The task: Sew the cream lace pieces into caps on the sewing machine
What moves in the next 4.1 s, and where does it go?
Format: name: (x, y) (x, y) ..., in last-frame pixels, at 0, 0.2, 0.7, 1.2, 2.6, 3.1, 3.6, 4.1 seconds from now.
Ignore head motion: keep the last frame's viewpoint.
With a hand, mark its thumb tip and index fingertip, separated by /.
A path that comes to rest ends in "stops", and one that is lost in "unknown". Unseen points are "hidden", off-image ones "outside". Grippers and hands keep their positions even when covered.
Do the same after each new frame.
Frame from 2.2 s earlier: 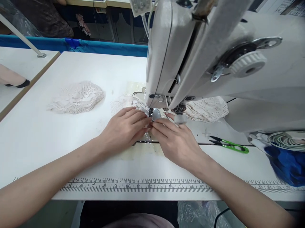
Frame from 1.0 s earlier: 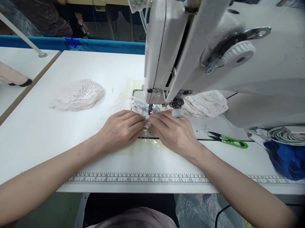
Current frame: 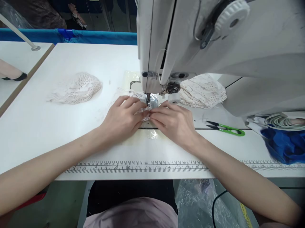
cream lace piece: (142, 104) (141, 102) (140, 102) (138, 98) (135, 93) (130, 88) (114, 140) (64, 91)
left hand: (144, 115)/(149, 114) (141, 121)/(150, 116) (142, 119)/(149, 114) (141, 114)/(149, 108) (144, 116)/(148, 108) (137, 105)/(138, 100) (103, 116)/(107, 123) (38, 68)/(52, 83)
right hand: (153, 114)/(151, 118) (153, 119)/(150, 119) (152, 120)/(149, 117) (151, 118)/(148, 112) (151, 112)/(151, 106) (156, 111)/(154, 105) (109, 130)/(118, 131) (66, 77)/(77, 85)

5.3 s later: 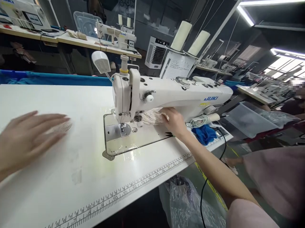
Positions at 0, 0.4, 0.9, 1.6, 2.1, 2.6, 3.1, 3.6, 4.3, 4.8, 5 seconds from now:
cream lace piece: (55, 131) (33, 131) stops
cream lace piece: (154, 117) (152, 117) (131, 164) (116, 158) (108, 172) (111, 171) (118, 165) (118, 165) (118, 166) (123, 164) (125, 164)
left hand: (58, 135)/(64, 120) (116, 153)/(124, 145) (120, 154)/(122, 158) (108, 139)/(116, 141) (116, 146)/(106, 162) (116, 152)/(111, 153) (110, 147)/(118, 145) (110, 148)/(117, 146) (118, 152)/(116, 152) (110, 155)/(121, 150) (115, 156)/(123, 156)
right hand: (164, 115)/(158, 112) (162, 108)/(161, 110) (142, 142)/(141, 146) (137, 148)/(139, 150) (129, 162)/(128, 153) (115, 155)/(123, 152) (125, 146)/(122, 144) (125, 146)/(121, 145) (127, 145)/(122, 150) (129, 160)/(131, 163) (132, 163)/(134, 166)

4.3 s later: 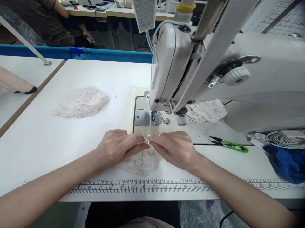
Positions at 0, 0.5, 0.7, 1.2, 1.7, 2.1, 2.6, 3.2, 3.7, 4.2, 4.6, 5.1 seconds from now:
cream lace piece: (142, 159) (148, 163) (151, 165) (148, 156) (153, 156) (153, 147) (154, 139) (156, 138) (156, 132) (154, 130) (155, 127) (157, 125)
left hand: (145, 144)/(143, 144) (136, 147)/(149, 147) (141, 151)/(150, 154) (144, 136)/(146, 127) (152, 152)/(153, 138) (153, 140)/(156, 129) (155, 139)/(156, 126) (155, 139)/(156, 126) (154, 136)/(156, 123) (141, 144)/(146, 145) (151, 136)/(150, 125) (154, 131)/(145, 138)
right hand: (156, 140)/(150, 144) (157, 163)/(158, 165) (160, 170)/(162, 172) (152, 130)/(151, 133) (153, 132)/(150, 124) (160, 133)/(156, 123) (160, 129)/(159, 119) (161, 128)/(159, 123) (162, 126)/(161, 121) (165, 138)/(165, 144) (167, 133)/(161, 134) (165, 127)/(160, 130)

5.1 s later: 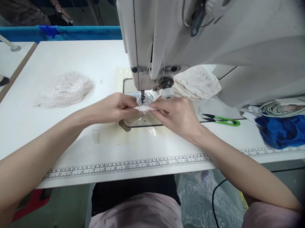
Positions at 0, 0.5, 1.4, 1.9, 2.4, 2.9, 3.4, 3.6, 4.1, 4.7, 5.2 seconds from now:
cream lace piece: (145, 106) (142, 109) (143, 110) (143, 109) (144, 107) (143, 105) (143, 104) (142, 103) (140, 98) (140, 98) (137, 94)
left hand: (142, 112)/(134, 120) (140, 117)/(131, 128) (140, 121)/(139, 123) (138, 128)/(147, 119) (139, 124)/(146, 115) (138, 116)/(147, 107) (140, 120)/(146, 112) (139, 122)/(145, 113) (142, 118)/(144, 106) (140, 119)/(143, 109) (143, 118)/(144, 106)
right hand: (154, 107)/(150, 111) (153, 111)/(147, 113) (153, 116)/(148, 120) (154, 118)/(150, 123) (155, 115)/(150, 120) (157, 107)/(149, 111) (153, 111)/(148, 114) (153, 111)/(148, 114) (151, 106)/(148, 107) (149, 112)/(147, 108) (148, 110)/(146, 105)

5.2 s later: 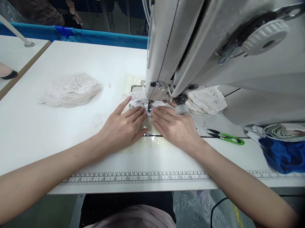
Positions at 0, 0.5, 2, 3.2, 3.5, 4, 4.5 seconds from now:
cream lace piece: (145, 103) (145, 100) (149, 130) (152, 128) (152, 121) stops
left hand: (149, 128)/(150, 115) (149, 128)/(150, 114) (143, 122)/(153, 115) (147, 127)/(151, 116) (146, 137)/(145, 133) (143, 132)/(149, 123) (143, 130)/(149, 121)
right hand: (155, 120)/(153, 114) (155, 120)/(151, 113) (160, 122)/(154, 120) (161, 121)/(155, 120) (148, 144)/(154, 128) (158, 130)/(152, 130) (157, 129)/(152, 130)

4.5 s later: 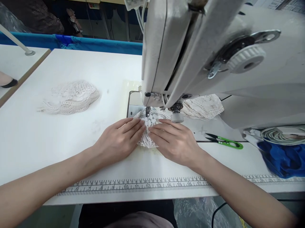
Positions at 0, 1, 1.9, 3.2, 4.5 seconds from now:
cream lace piece: (149, 127) (148, 121) (143, 112) (140, 102) (136, 134)
left hand: (141, 136)/(146, 127) (141, 132)/(149, 126) (146, 134)/(148, 122) (144, 126)/(142, 109) (142, 129)/(140, 131)
right hand: (155, 135)/(149, 136) (155, 133)/(149, 131) (153, 129)/(149, 126) (155, 124)/(153, 116) (146, 134)/(150, 126)

